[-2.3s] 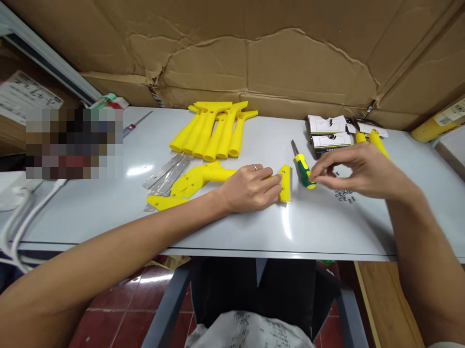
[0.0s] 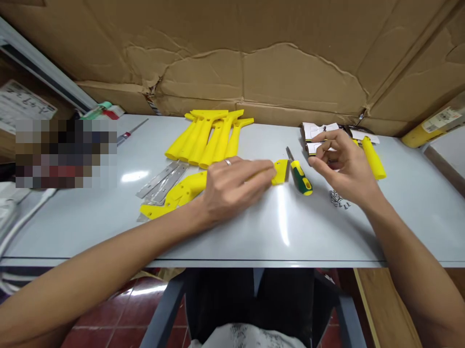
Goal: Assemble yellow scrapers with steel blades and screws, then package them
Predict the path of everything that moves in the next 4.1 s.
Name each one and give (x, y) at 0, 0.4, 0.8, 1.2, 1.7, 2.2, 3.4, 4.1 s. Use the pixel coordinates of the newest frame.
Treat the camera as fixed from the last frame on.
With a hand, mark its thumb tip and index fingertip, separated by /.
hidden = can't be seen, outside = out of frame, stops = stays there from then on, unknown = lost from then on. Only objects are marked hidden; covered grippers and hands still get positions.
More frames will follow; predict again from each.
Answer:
yellow scraper with steel blade: (247, 177) (239, 180) (247, 194) (247, 204) (248, 201) stops
green and yellow screwdriver: (298, 173) (292, 179) (330, 142) (321, 154) (318, 154) (288, 142) (289, 160) (291, 157)
left hand: (269, 177)/(275, 178) (272, 158)/(264, 160) (273, 179)/(267, 183) (279, 193)/(271, 188) (281, 188)/(268, 186) (279, 187)/(271, 186) (275, 183)/(271, 185) (275, 184)/(272, 185)
right hand: (306, 167)/(309, 148) (303, 180)/(288, 178) (325, 153)/(335, 131) (327, 152)/(349, 126) (319, 157)/(340, 129) (287, 161)/(302, 111) (290, 175)/(311, 133) (296, 171)/(315, 131)

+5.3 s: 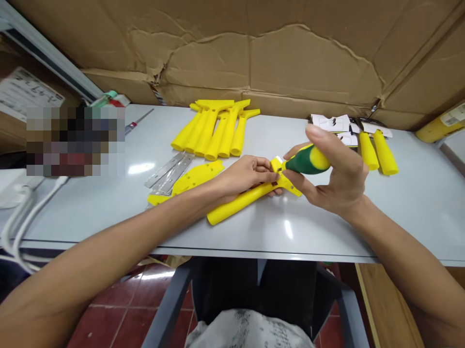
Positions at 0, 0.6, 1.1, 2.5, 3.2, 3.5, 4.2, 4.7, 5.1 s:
yellow scraper with steel blade: (256, 193) (257, 194) (258, 193) (266, 189) stops
green and yellow screwdriver: (304, 161) (321, 159) (372, 143) (326, 140) (317, 141) (318, 141) (318, 142) stops
left hand: (290, 182)/(280, 179) (289, 184)/(279, 185) (286, 183)/(282, 185) (280, 192)/(273, 190) stops
right hand: (287, 170)/(310, 130) (295, 165)/(356, 137) (308, 160)/(369, 100) (310, 152)/(344, 102) (317, 155)/(333, 95) (319, 153)/(334, 100) (322, 152)/(332, 101) (320, 156)/(330, 105) (299, 169)/(327, 118)

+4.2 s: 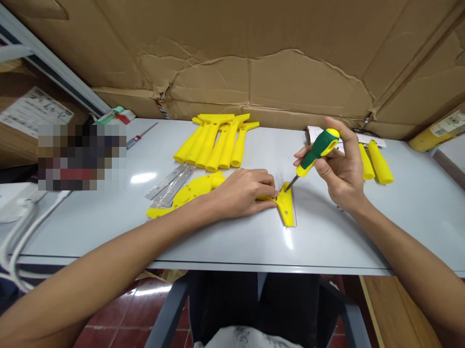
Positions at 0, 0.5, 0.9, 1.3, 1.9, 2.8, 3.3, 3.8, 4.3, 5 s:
green and yellow screwdriver: (313, 156) (311, 158) (313, 159) (317, 159) (321, 153) (314, 157) (314, 160) (323, 154) (316, 156) (311, 159)
right hand: (317, 165)/(325, 119) (315, 169)/(322, 124) (296, 181)/(320, 135) (297, 172)/(331, 132) (319, 159)/(344, 114) (318, 168)/(318, 129) (301, 177)/(324, 133) (323, 164)/(349, 112) (316, 166)/(332, 121) (315, 171)/(320, 127)

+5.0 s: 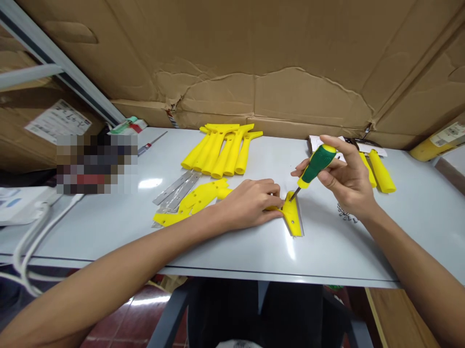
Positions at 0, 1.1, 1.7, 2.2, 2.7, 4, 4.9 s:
yellow scraper with steel blade: (271, 207) (269, 206) (269, 206) (270, 206) (269, 206) (271, 182) (246, 161)
green and yellow screwdriver: (313, 168) (333, 162) (318, 164) (316, 165) (319, 169) (299, 182) (299, 182)
black and white packaging card: hidden hidden hidden hidden (328, 159) (328, 159) (350, 156)
left hand: (284, 213)/(278, 209) (284, 212)/(281, 208) (286, 212)/(281, 208) (285, 213)/(279, 208) (285, 212)/(283, 207) (279, 184)/(286, 167) (263, 144)/(253, 151)
right hand: (317, 180)/(322, 139) (320, 177)/(358, 131) (315, 177)/(329, 132) (313, 177)/(322, 135) (306, 178)/(328, 151) (304, 178)/(302, 159) (341, 142)/(336, 144)

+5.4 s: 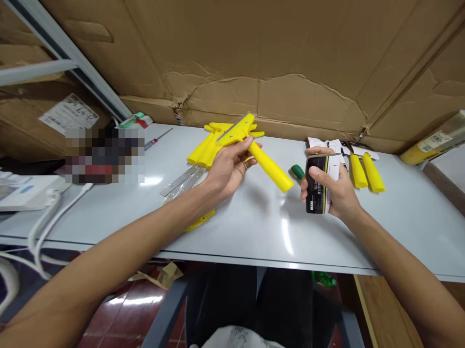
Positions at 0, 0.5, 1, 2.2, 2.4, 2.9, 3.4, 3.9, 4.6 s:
yellow scraper with steel blade: (256, 152) (257, 146) (259, 148) (262, 153) (265, 153) (264, 155) (260, 149) (276, 169) (303, 184)
black and white packaging card: (322, 183) (314, 184) (319, 177) (286, 206) (292, 195) (285, 190) (291, 179) (283, 185) (296, 170)
left hand: (258, 140)/(253, 141) (252, 134)/(250, 136) (256, 135)/(252, 137) (265, 142)/(263, 142) (268, 147)/(268, 143) (264, 144)/(258, 142) (258, 137)/(250, 136) (283, 172)/(277, 160) (283, 163)/(278, 161)
right hand: (308, 168)/(308, 154) (331, 151)/(296, 159) (345, 145)/(306, 148) (286, 187)/(273, 178) (291, 181)/(284, 166) (295, 182)/(290, 157) (294, 179)/(288, 167) (284, 197)/(290, 164) (293, 180)/(311, 146)

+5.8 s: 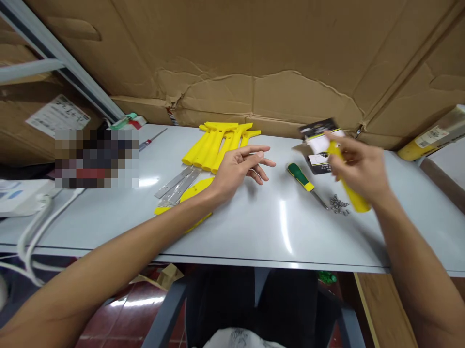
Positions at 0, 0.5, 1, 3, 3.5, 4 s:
yellow scraper with steel blade: (343, 171) (384, 170) stops
black and white packaging card: (321, 136) (379, 149) (375, 150) stops
yellow labelled canister: (432, 136) (432, 136) (432, 136) hidden hidden outside
left hand: (271, 153)/(271, 150) (266, 168)/(273, 162) (266, 170)/(273, 167) (268, 172)/(273, 171) (261, 167)/(269, 166) (206, 165)/(204, 139)
right hand: (334, 157)/(328, 137) (376, 154)/(380, 149) (371, 151)/(376, 150) unknown

